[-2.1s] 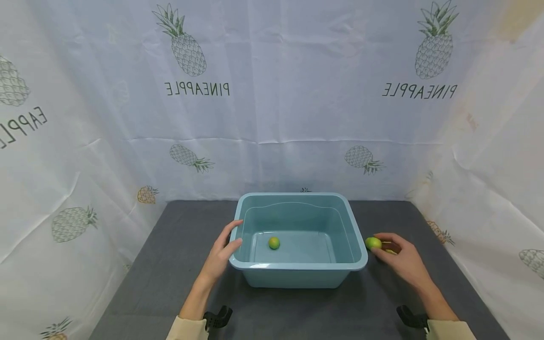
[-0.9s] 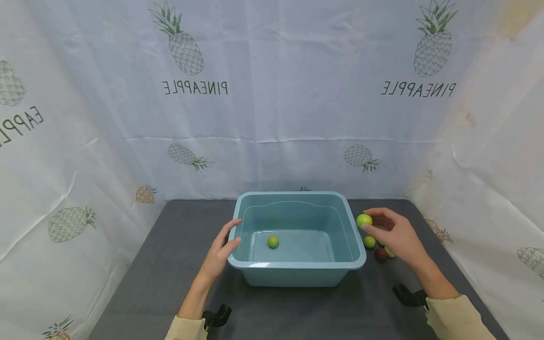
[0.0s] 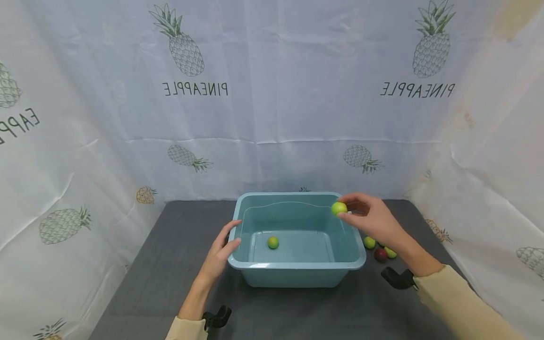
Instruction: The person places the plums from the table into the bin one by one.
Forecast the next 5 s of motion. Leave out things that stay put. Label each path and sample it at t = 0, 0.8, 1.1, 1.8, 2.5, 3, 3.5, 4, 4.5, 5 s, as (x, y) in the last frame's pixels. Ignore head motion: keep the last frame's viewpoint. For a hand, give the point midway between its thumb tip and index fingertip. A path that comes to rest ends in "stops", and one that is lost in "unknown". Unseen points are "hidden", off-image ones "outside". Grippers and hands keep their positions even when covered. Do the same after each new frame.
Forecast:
green plum: (339, 209) (314, 195) (304, 192) (285, 191) (271, 198) (266, 205) (265, 214) (266, 218) (254, 245) (254, 245)
right hand: (341, 211) (315, 197) (304, 193) (284, 192) (269, 199) (264, 207) (263, 216) (263, 218) (266, 214) (272, 205)

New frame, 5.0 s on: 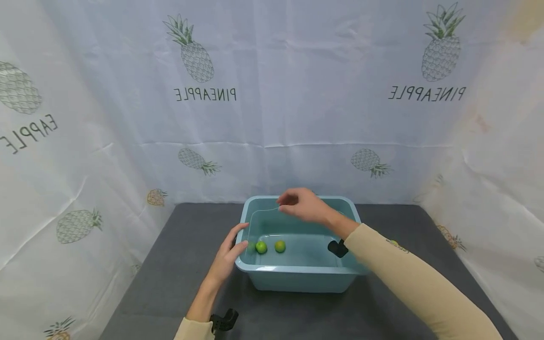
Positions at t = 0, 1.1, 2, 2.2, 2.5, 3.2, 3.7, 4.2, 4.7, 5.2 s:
right hand: (279, 208) (304, 198) (336, 211) (345, 213) (360, 219) (383, 233) (392, 242) (402, 248) (406, 252) (402, 256)

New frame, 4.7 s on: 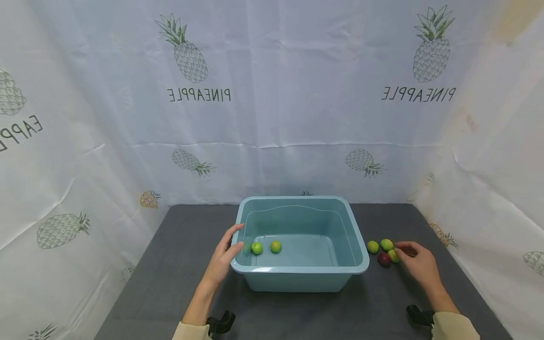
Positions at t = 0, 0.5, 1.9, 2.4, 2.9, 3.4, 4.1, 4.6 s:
green plum: (394, 255) (394, 255) (394, 245) (386, 237) (379, 230) (373, 222) (357, 217) (343, 214)
right hand: (400, 251) (397, 254) (396, 244) (390, 238) (383, 231) (375, 223) (360, 218) (346, 217)

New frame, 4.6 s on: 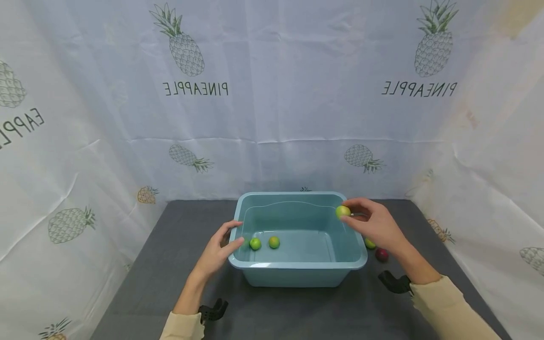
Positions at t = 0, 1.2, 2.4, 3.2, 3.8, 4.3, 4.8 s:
green plum: (343, 212) (310, 201) (278, 198) (268, 209) (265, 214) (265, 216) (258, 233)
right hand: (344, 214) (309, 203) (276, 199) (266, 211) (262, 215) (261, 216) (264, 213)

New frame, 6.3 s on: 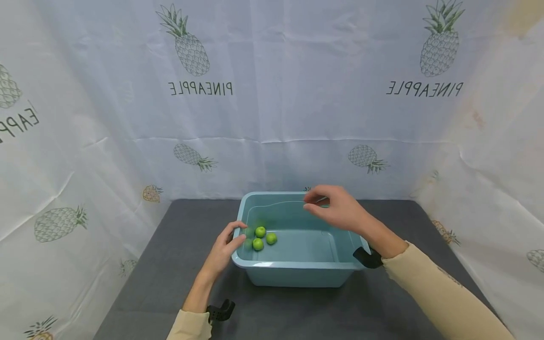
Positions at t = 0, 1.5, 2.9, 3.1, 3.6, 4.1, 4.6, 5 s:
dark red plum: hidden (386, 255) (386, 255) (386, 255) (386, 254) (387, 249) (380, 239) (375, 232)
right hand: (305, 208) (371, 220) (389, 250) (389, 253) (388, 255) (387, 252) (382, 240) (377, 233)

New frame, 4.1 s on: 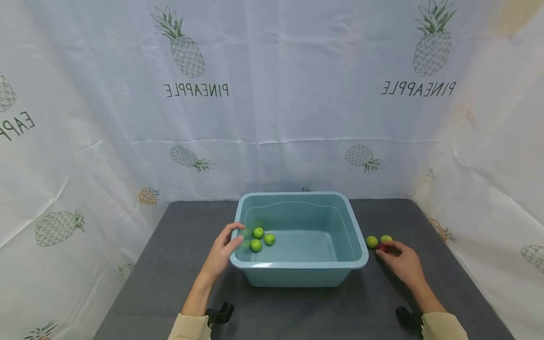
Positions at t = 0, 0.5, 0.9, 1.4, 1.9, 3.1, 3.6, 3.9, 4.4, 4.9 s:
dark red plum: (384, 247) (378, 238) (372, 230) (369, 221) (362, 213) (330, 189) (311, 186) (304, 187) (292, 194) (285, 198)
right hand: (384, 251) (379, 239) (374, 232) (370, 222) (364, 214) (330, 189) (310, 187) (302, 188) (290, 194) (283, 199)

